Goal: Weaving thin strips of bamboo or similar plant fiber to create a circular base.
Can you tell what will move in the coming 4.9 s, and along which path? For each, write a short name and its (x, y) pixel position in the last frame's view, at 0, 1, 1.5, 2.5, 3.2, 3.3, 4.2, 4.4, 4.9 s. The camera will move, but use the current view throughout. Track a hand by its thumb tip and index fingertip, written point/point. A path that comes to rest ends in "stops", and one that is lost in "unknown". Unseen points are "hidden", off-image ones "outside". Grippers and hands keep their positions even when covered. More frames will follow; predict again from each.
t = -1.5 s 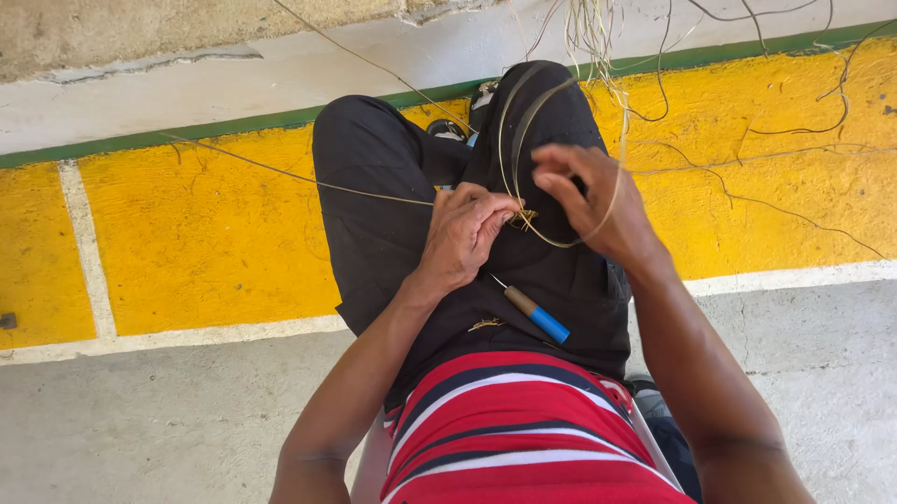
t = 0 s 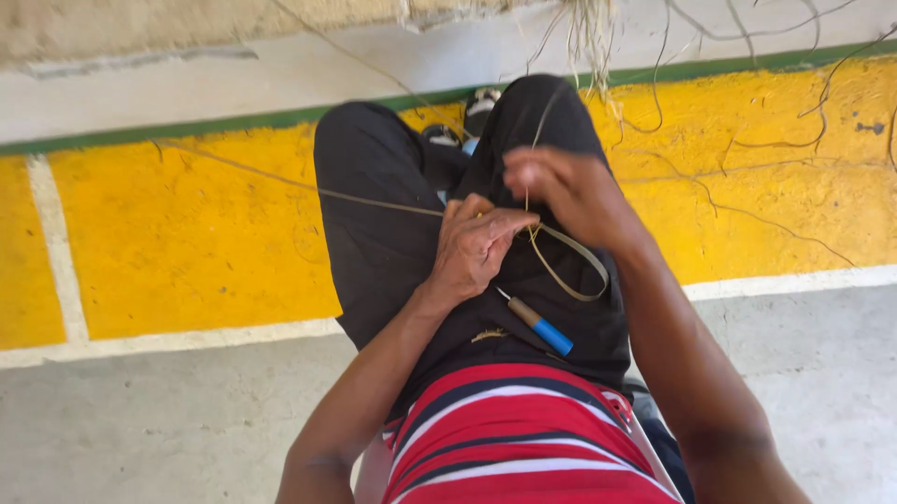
long pale weaving fiber strip: (596, 280) (577, 156) (520, 133) (652, 156) (646, 147) (644, 132) (613, 329) (652, 229) (591, 298)
left hand: (514, 231)/(534, 218) (519, 221)/(523, 210) (516, 219)/(520, 218) (519, 224)/(523, 204) (520, 223)/(522, 202) (519, 224)/(521, 202) (506, 242)/(526, 213) (514, 247)/(532, 226) (512, 229)/(519, 217)
right hand: (523, 172)/(512, 163) (768, 4)/(718, 31) (527, 234)/(520, 235) (531, 229)/(532, 224) (530, 226)/(528, 222) (530, 225)/(526, 220) (523, 226)/(518, 215) (559, 36)/(563, 46) (525, 184)/(525, 180)

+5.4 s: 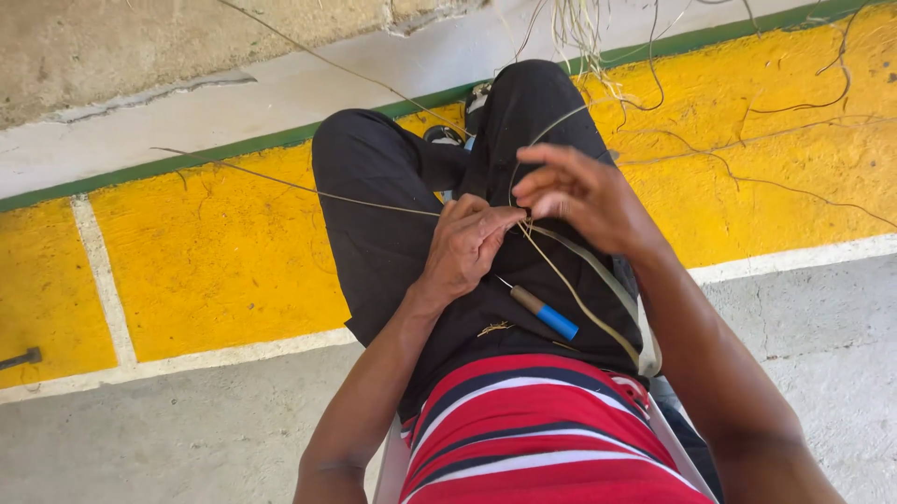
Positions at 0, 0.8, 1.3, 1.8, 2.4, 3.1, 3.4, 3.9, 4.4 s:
small round woven fiber base: (523, 223) (526, 219) (530, 216) (517, 219) (506, 220) stops
long pale weaving fiber strip: (624, 308) (593, 265) (499, 117) (534, 150) (598, 211) (535, 124) stops
left hand: (507, 230)/(522, 213) (515, 227)/(527, 211) (511, 237)/(526, 222) (506, 218)/(508, 208) (491, 202)/(499, 205) (506, 222)/(489, 214) (511, 223)/(495, 209) stops
right hand: (536, 203)/(524, 161) (518, 203)/(511, 198) outside unknown

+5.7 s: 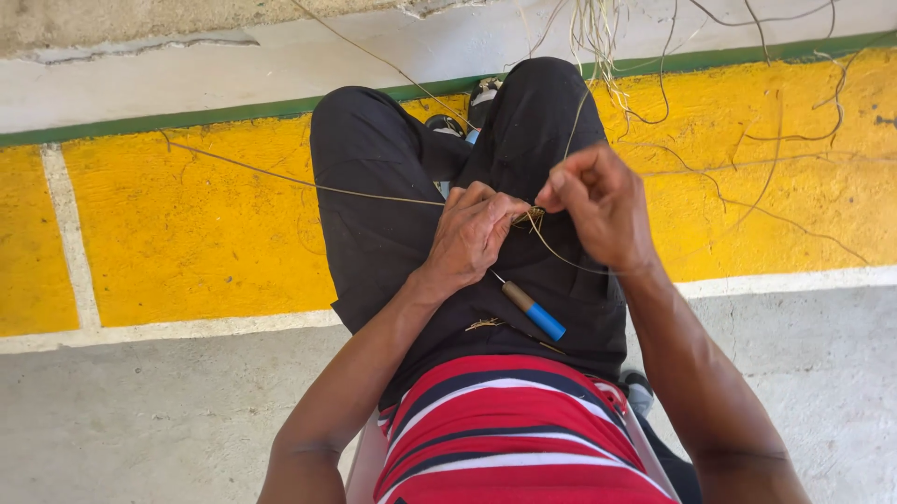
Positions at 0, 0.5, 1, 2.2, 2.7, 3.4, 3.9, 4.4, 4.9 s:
small round woven fiber base: (528, 216) (536, 221) (537, 230) (537, 218) (533, 213) (519, 227) (511, 223) stops
long pale weaving fiber strip: (596, 272) (646, 262) (681, 196) (582, 272) (507, 128) (528, 170) (652, 240) (596, 135) (561, 138)
left hand: (515, 215)/(525, 207) (517, 228)/(544, 213) (512, 237)/(541, 217) (523, 224)/(541, 211) (515, 219)/(533, 207) (513, 217)/(517, 217) (501, 198)/(510, 209) (518, 232)/(505, 213) (517, 229)/(509, 209)
right hand: (557, 176)/(559, 178) (542, 206)/(538, 201) (537, 164)/(533, 162) (556, 203)/(549, 197) outside (554, 211)/(543, 191) (811, 279)/(772, 287) (533, 228)/(534, 221) (527, 230)/(525, 223)

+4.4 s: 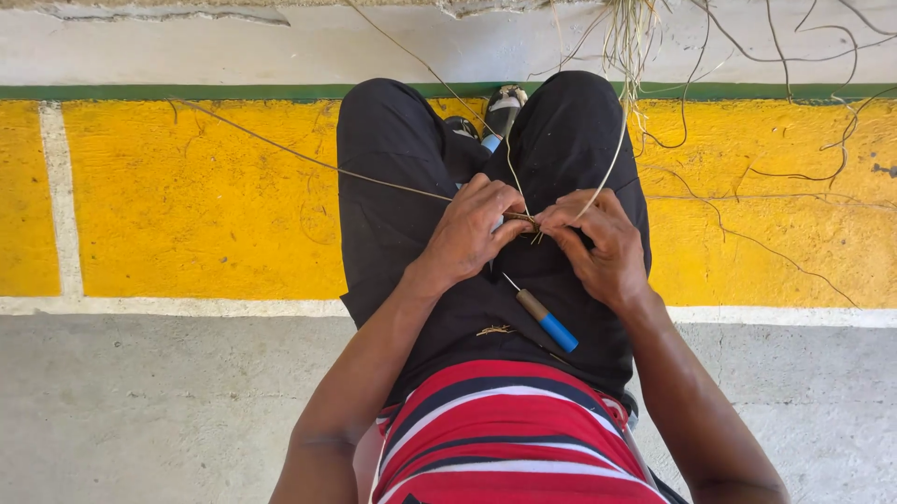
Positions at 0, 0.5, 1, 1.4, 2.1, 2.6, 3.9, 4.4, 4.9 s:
small round woven fiber base: (527, 224) (525, 222) (537, 234) (543, 232) (550, 235) (551, 228) (550, 226) (553, 225) (543, 222)
long pale weaving fiber strip: (619, 140) (583, 141) (611, 336) (608, 338) (600, 306) (607, 327) hidden (578, 134) (549, 234)
left hand: (532, 232)/(521, 212) (530, 229)/(525, 209) (525, 232)/(535, 221) (537, 236)/(548, 225) (539, 242)/(560, 229) (534, 234)/(552, 223) (530, 226)/(551, 221) (537, 216)/(544, 210) (532, 199)/(535, 207)
right hand: (548, 229)/(550, 222) (542, 230)/(541, 223) (543, 198)/(538, 194) (571, 236)/(567, 227) (622, 51)/(613, 55) (565, 217)/(554, 205) unknown

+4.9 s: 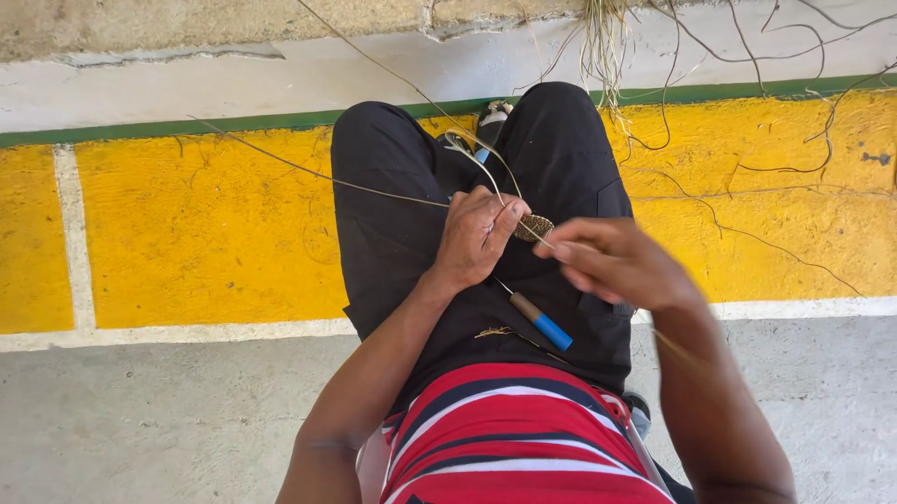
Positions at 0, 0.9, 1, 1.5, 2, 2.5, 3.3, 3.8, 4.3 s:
small round woven fiber base: (533, 228) (530, 231) (530, 230) (526, 232) (537, 233) (540, 236) (516, 202) (524, 204) (536, 201)
long pale weaving fiber strip: (540, 239) (567, 134) (573, 125) (537, 148) (568, 227) (595, 325) (520, 334) (590, 221) (625, 245)
left hand: (520, 207)/(524, 214) (526, 231)/(520, 215) (525, 231)/(520, 215) (521, 233)/(520, 214) (530, 237)/(530, 223) (532, 241)/(530, 229) (511, 208)/(478, 205) (511, 201)/(490, 189) (522, 201)/(531, 189)
right hand: (559, 249)/(542, 255) (543, 222)/(546, 217) (541, 221)/(540, 216) (535, 228)/(533, 218) (558, 186)/(555, 179) (543, 219)/(538, 215) (528, 213)/(528, 199) (541, 214)/(541, 201) (547, 209)/(548, 194)

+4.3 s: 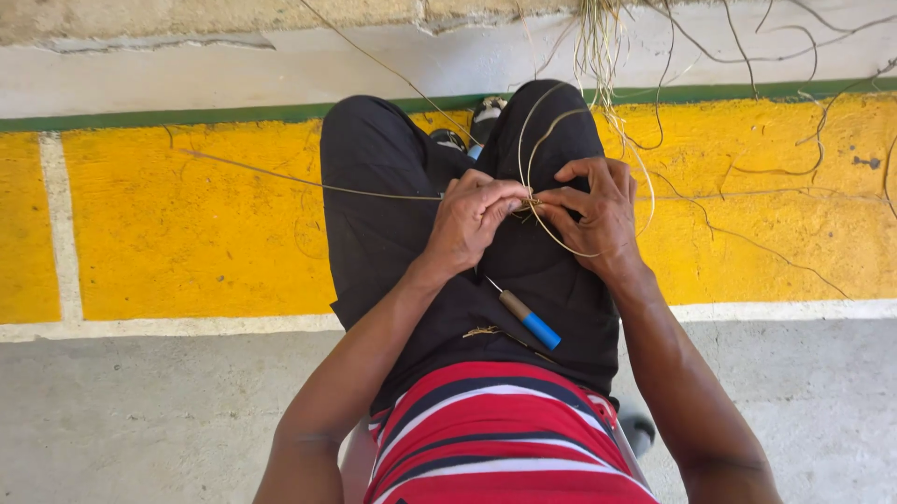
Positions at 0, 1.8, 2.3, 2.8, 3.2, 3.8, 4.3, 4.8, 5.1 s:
small round woven fiber base: (530, 204) (534, 202) (536, 207) (534, 207) (529, 206) (530, 208) (524, 205) (525, 219) (524, 224)
long pale weaving fiber strip: (617, 249) (596, 279) (589, 205) (584, 160) (513, 136) (550, 145) (637, 132) (581, 154) (632, 289)
left hand: (516, 204)/(525, 192) (526, 200)/(543, 192) (525, 205)/(542, 200) (522, 197)/(534, 193) (517, 189)/(528, 192) (528, 210)/(531, 192) (534, 215)/(537, 191) (512, 220)/(536, 196) (513, 228)/(533, 210)
right hand: (541, 212)/(542, 198) (551, 178)/(546, 175) unknown

